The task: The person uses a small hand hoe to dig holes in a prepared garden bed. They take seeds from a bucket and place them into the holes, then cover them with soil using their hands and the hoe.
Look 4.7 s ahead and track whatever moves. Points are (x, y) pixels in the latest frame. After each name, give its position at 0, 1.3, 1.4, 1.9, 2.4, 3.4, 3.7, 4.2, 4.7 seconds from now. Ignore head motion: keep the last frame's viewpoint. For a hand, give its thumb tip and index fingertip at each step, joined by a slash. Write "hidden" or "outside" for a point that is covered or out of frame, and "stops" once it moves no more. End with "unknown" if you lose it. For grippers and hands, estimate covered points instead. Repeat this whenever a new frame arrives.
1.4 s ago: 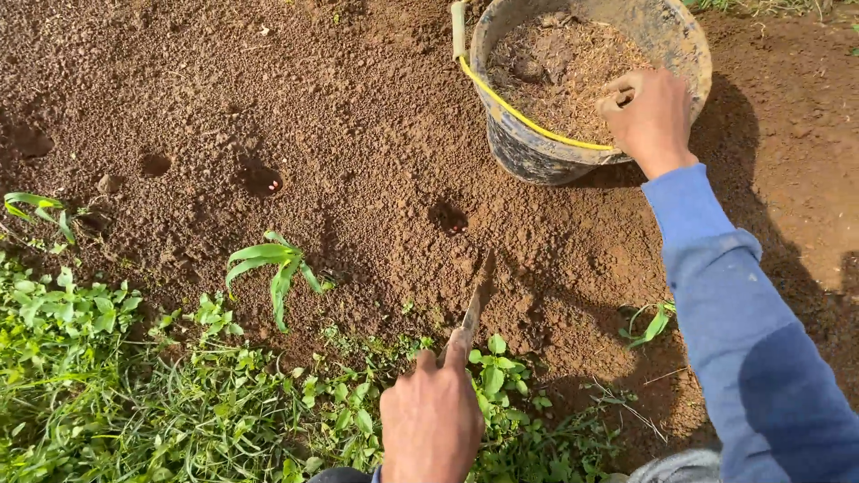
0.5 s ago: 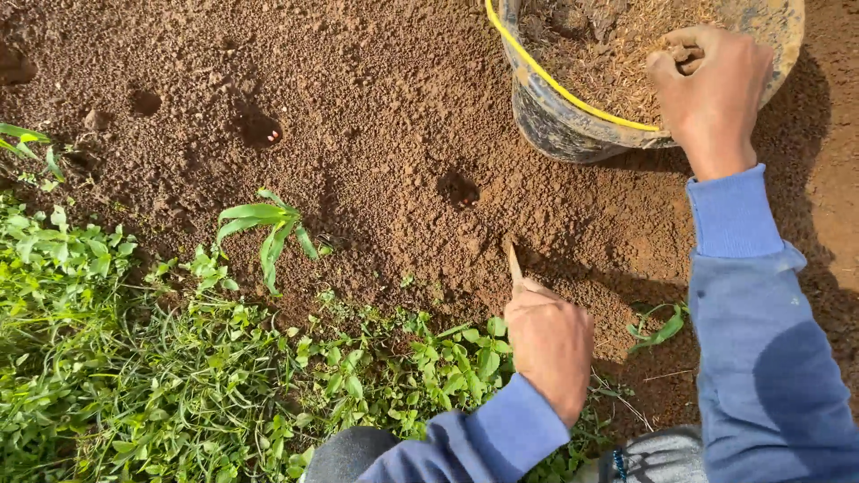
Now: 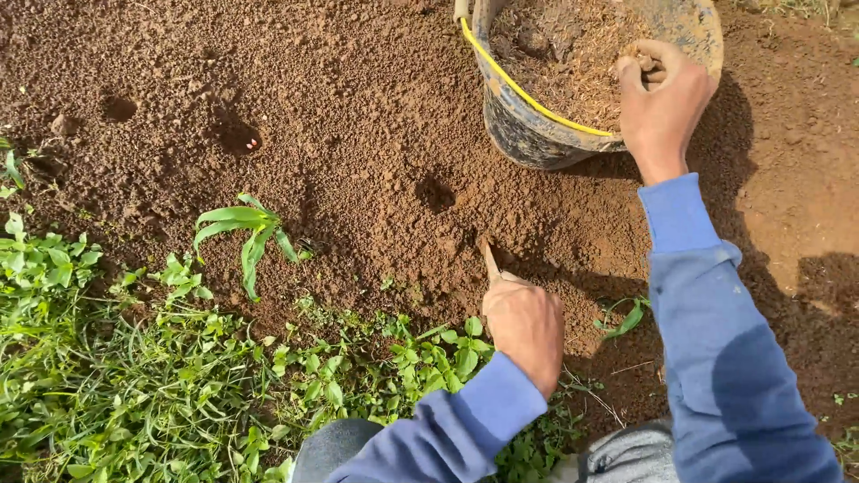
small hand hoe with wooden handle: (493, 270) (422, 317) (420, 316) (379, 213) (385, 216) (381, 231) (381, 226) (425, 238) (423, 218)
left hand: (534, 295)/(511, 329) (392, 335)/(389, 367) (390, 343)/(381, 358) (368, 268)/(356, 249) (380, 278)/(362, 270) (368, 288)/(356, 292) (369, 281)/(349, 279) (417, 278)/(394, 262) (406, 261)/(386, 244)
right hand: (626, 56)/(636, 40) (486, 237)/(500, 257) (491, 237)/(500, 258) (496, 216)/(497, 215) (472, 276)/(506, 217) (470, 257)/(457, 248) (475, 269)/(458, 236) (502, 207)/(505, 174) (517, 193)/(499, 176)

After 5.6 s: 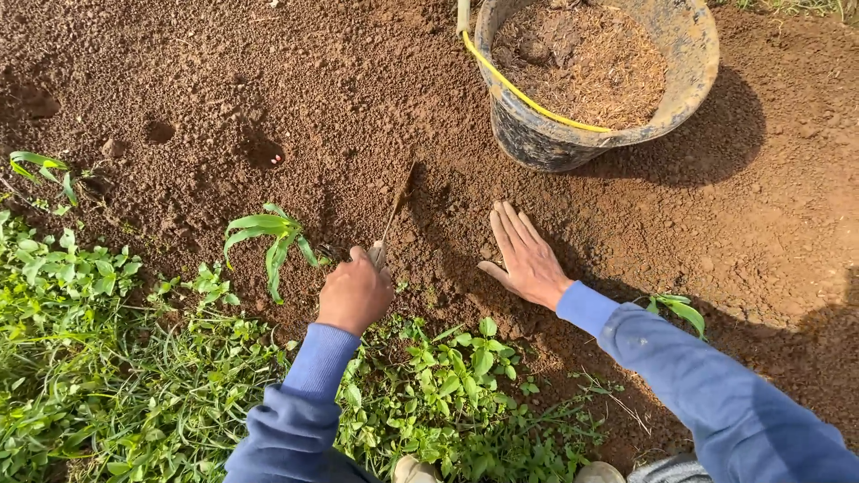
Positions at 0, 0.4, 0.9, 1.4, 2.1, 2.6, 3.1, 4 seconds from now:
small hand hoe with wooden handle: (391, 225) (454, 287) (405, 247) (406, 227) (365, 180) (371, 191) (378, 171) (352, 189)
left hand: (380, 275)/(359, 265) (440, 349)/(424, 330) (403, 305)/(374, 300) (406, 273)/(385, 257) (370, 232)/(352, 230) (370, 241)/(357, 235) (376, 214)/(365, 209) (371, 250)/(347, 255)
right hand: (477, 266)/(488, 211) (475, 270)/(492, 208) (465, 256)/(471, 210) (476, 221)/(487, 181) (470, 223)/(481, 184) (470, 224)/(481, 183) (467, 226)/(479, 182) (453, 168)/(451, 143)

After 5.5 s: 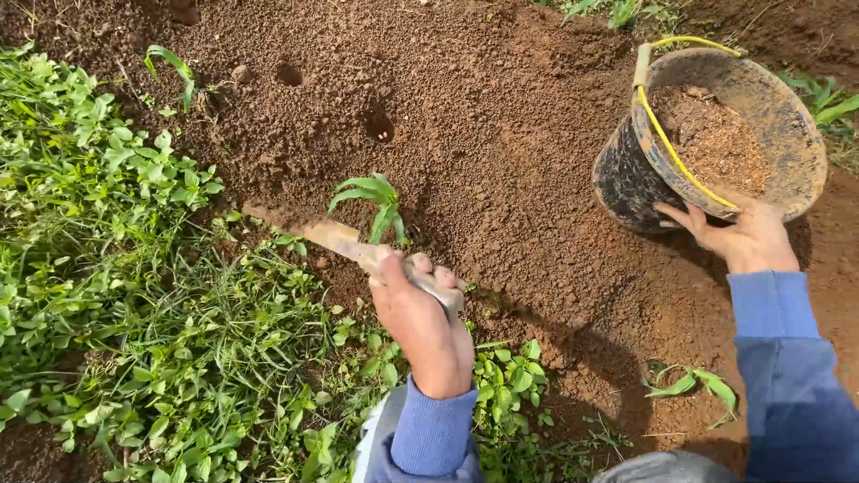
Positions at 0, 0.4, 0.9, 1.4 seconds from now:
small hand hoe with wooden handle: (352, 246) (358, 216) (426, 233) (435, 232)
black bucket with yellow handle: (711, 142) (654, 120) (559, 76) (572, 79)
left hand: (393, 254)/(402, 255) (411, 237)/(416, 236) (415, 298)/(409, 278) (431, 273)/(412, 250)
right hand: (719, 191)/(706, 191) (669, 157)/(644, 166) (572, 121)/(569, 117) (596, 137)/(603, 144)

